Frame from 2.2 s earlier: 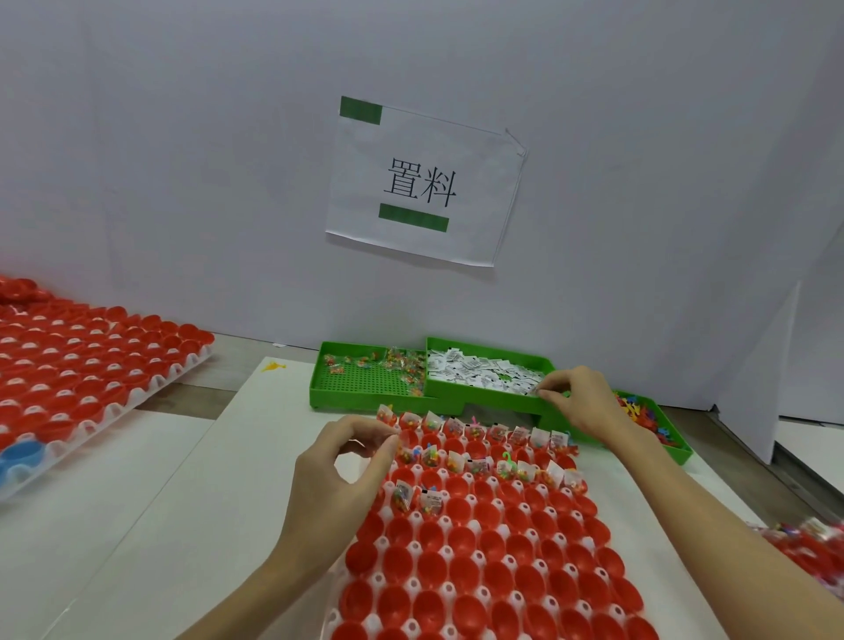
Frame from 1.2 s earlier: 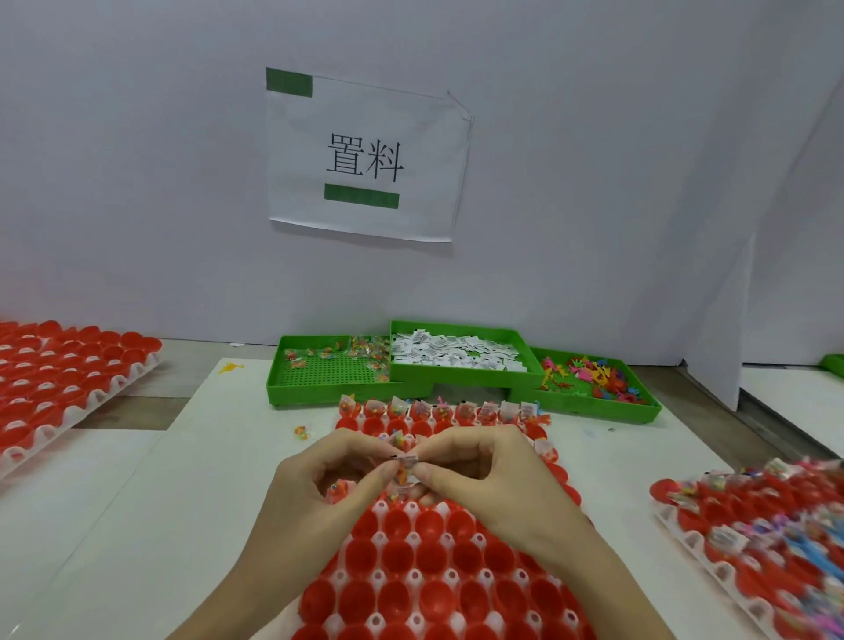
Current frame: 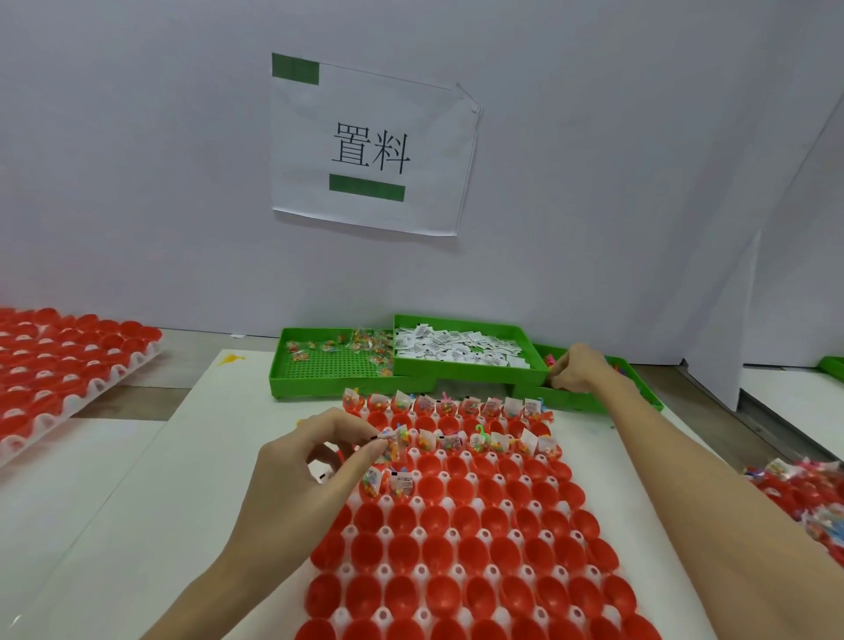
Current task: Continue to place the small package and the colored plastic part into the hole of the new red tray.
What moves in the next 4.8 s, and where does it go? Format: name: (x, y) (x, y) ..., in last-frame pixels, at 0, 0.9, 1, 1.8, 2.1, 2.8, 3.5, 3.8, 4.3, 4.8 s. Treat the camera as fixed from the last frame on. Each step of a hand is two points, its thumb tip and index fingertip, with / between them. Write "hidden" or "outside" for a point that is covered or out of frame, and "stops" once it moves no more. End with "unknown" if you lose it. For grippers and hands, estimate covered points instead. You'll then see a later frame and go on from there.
small clear packet with colorful contents: (390, 449) (391, 448) (392, 449) (414, 472) (421, 478) (440, 465) (419, 490) (420, 488) (423, 487) (430, 486)
folded white paper slip: (385, 435) (387, 436) (388, 437) (413, 460) (418, 466) (438, 463) (417, 484) (419, 484) hidden hidden
small yellow plastic part: hidden (563, 360) (564, 360) (423, 452) (425, 475) (449, 472) hidden hidden hidden hidden
left hand: (381, 451)/(379, 444) (383, 450)/(380, 441) (382, 452)/(379, 444) (410, 471)/(411, 460) (410, 474)/(414, 461) (426, 478)/(431, 459) (443, 558)/(440, 533) (443, 559)/(440, 532) (443, 559)/(441, 530) (435, 521)/(447, 508)
right hand: (553, 382)/(550, 378) (561, 356)/(566, 359) (561, 356)/(566, 359) (417, 437)/(414, 436) (416, 455)/(432, 453) (445, 461)/(448, 460) (427, 484)/(422, 479) (425, 495)/(433, 487) (428, 484)/(432, 477) (516, 400)/(503, 423)

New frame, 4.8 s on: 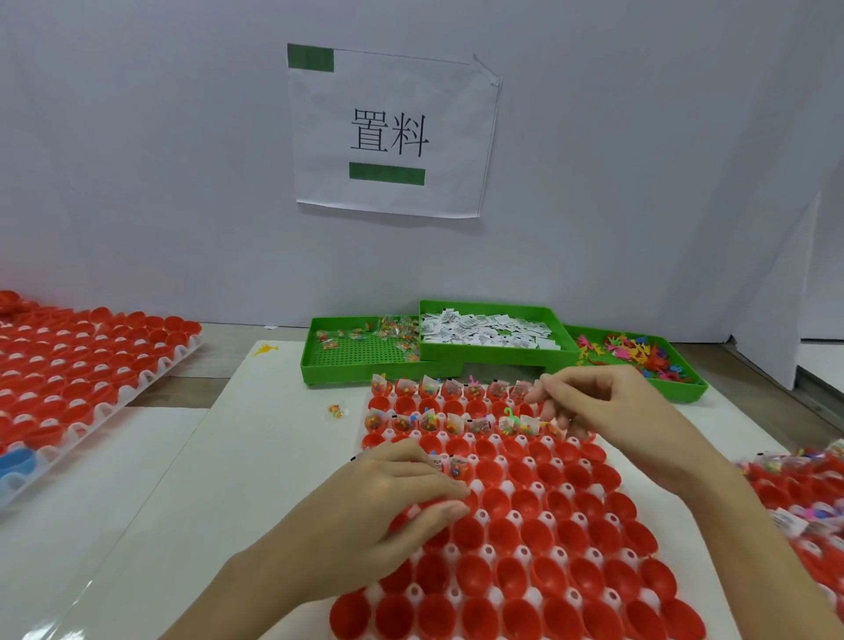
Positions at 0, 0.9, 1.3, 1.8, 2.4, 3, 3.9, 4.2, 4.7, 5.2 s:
small clear packet with orange contents: hidden hidden (361, 360) (389, 407) (407, 426) (416, 435) (452, 471) (455, 474) (440, 464) (441, 467)
folded white paper slip: hidden hidden hidden hidden hidden (505, 321) (445, 464) (442, 468) (426, 452) (436, 463)
left hand: (462, 501)/(475, 489) (336, 348)/(335, 343) (346, 362)/(373, 357) (381, 416)/(392, 401) (396, 432)/(409, 420) (411, 443)/(413, 427) (442, 488)/(438, 466) (444, 485)/(434, 469) (433, 476)/(432, 440) (432, 473)/(425, 464)
right hand: (543, 380)/(530, 404) (546, 388)/(536, 414) (549, 389)/(537, 413) (507, 351)/(493, 348) (511, 338)/(515, 332) (504, 319)/(505, 320) (447, 446)/(438, 445) (546, 336)/(535, 336) (579, 367)/(575, 356) (585, 354)/(585, 357)

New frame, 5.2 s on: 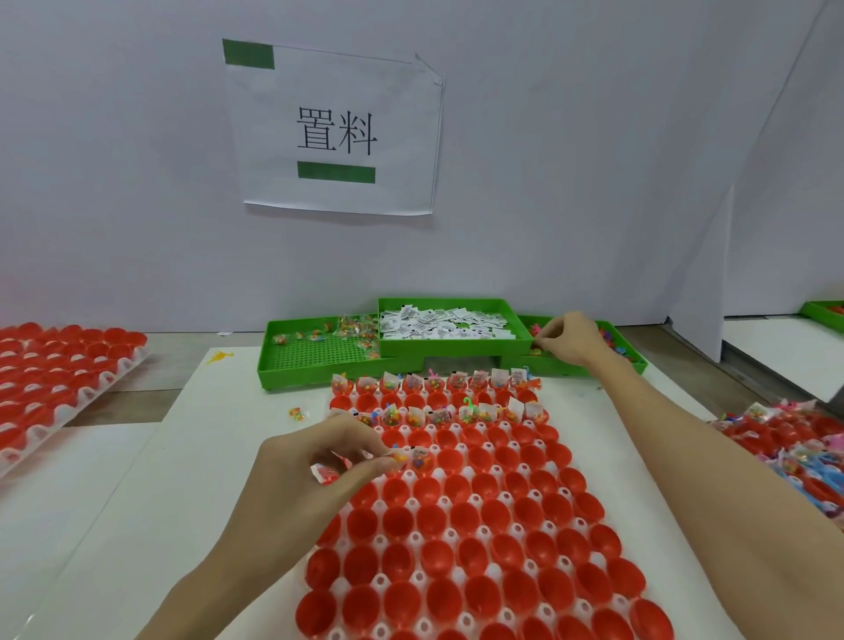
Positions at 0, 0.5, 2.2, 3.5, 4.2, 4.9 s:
small clear packet with orange contents: (400, 458) (407, 461) (443, 452) (446, 461) stops
folded white paper slip: (394, 454) (413, 464) (444, 447) hidden hidden hidden
small red plastic part: (535, 339) (512, 346) (442, 457) hidden hidden hidden
left hand: (391, 464)/(384, 456) (402, 471)/(401, 454) (458, 536)/(476, 486) (458, 533)/(476, 487) (330, 331)/(336, 345) (321, 336)/(312, 336)
right hand: (537, 341)/(538, 345) (514, 349)/(512, 338) (447, 456)/(445, 442) (440, 455)/(438, 457) (495, 383)/(490, 411) (493, 388)/(493, 415)

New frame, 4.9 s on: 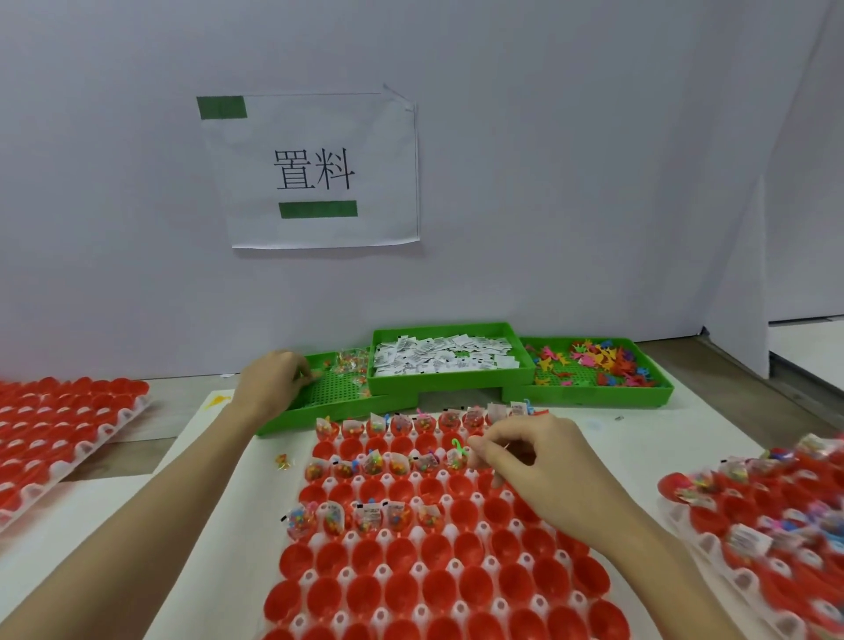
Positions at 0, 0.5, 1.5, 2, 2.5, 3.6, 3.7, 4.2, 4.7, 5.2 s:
small clear packet with blue and orange contents: hidden (316, 428) (273, 458) (276, 457) (340, 513) (320, 493) (317, 496) (326, 505) stops
folded white paper slip: hidden hidden hidden (446, 351) (376, 468) (325, 502) (318, 502) (329, 510) stops
left hand: (313, 375)/(305, 375) (319, 439)/(321, 429) (276, 467)/(266, 466) (282, 466)/(271, 467) (336, 524)/(334, 503) (317, 500)/(321, 455) (318, 501)/(328, 460) (330, 507)/(333, 478) (328, 516)/(336, 484) (332, 510)/(334, 486)
right hand: (469, 435)/(471, 467) (475, 432)/(477, 466) (430, 371)/(437, 363) (439, 351)/(447, 350) (372, 471)/(385, 481) (546, 352)/(539, 349) (550, 367)/(540, 360) (548, 375)/(548, 381) (555, 378)/(551, 383) (545, 354)/(547, 359)

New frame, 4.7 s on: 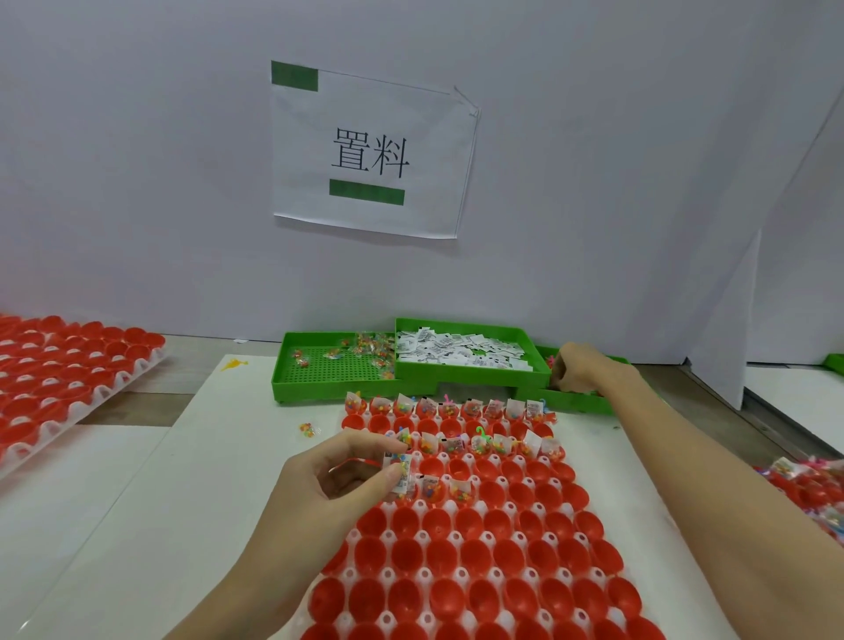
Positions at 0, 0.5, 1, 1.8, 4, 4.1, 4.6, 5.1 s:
small clear packet with blue and orange contents: (398, 468) (395, 465) (419, 476) (490, 437) (493, 492) stops
folded white paper slip: (397, 472) (394, 469) (419, 480) (493, 434) (493, 486) hidden hidden hidden
small yellow plastic part: hidden (559, 370) (535, 383) hidden hidden hidden hidden hidden
left hand: (402, 475)/(402, 449) (398, 472)/(401, 450) (423, 491)/(418, 445) (496, 446)/(492, 429) (552, 558)/(499, 552) (555, 546)/(507, 549) (406, 394)/(405, 409) (289, 351)/(294, 347)
right hand: (564, 385)/(562, 388) (558, 362)/(559, 366) (545, 369)/(537, 366) (502, 430)/(494, 422) (495, 487)/(511, 473) (501, 474)/(515, 460) (571, 390)/(572, 385) (553, 372)/(546, 369)

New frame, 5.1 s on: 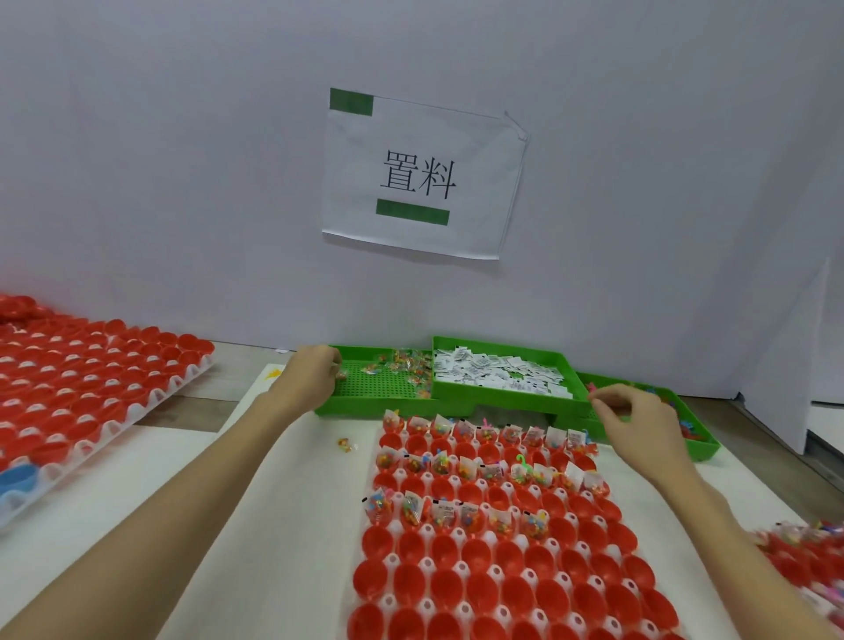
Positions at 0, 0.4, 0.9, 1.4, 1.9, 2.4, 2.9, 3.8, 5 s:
small clear packet with pink contents: hidden hidden (379, 433) (404, 445) (405, 449) (399, 442) (420, 452) (458, 510) (451, 512)
folded white paper slip: hidden hidden hidden hidden (494, 377) (514, 365) (516, 365) (460, 495) (445, 499)
small red plastic part: (592, 389) (581, 415) (543, 397) hidden hidden hidden hidden hidden (606, 376)
left hand: (330, 364)/(334, 360) (338, 380)/(339, 376) (373, 434)/(384, 424) (398, 453)/(404, 441) (400, 456)/(408, 444) (399, 452)/(400, 428) (416, 460)/(422, 442) (457, 511)/(456, 486) (457, 509)/(445, 501)
right hand: (597, 402)/(590, 398) (589, 421)/(575, 417) (548, 402)/(535, 396) (494, 386)/(495, 385) (502, 382)/(498, 374) (510, 366)/(511, 371) (524, 367)/(510, 365) (490, 467)/(476, 463) (611, 381)/(609, 379)

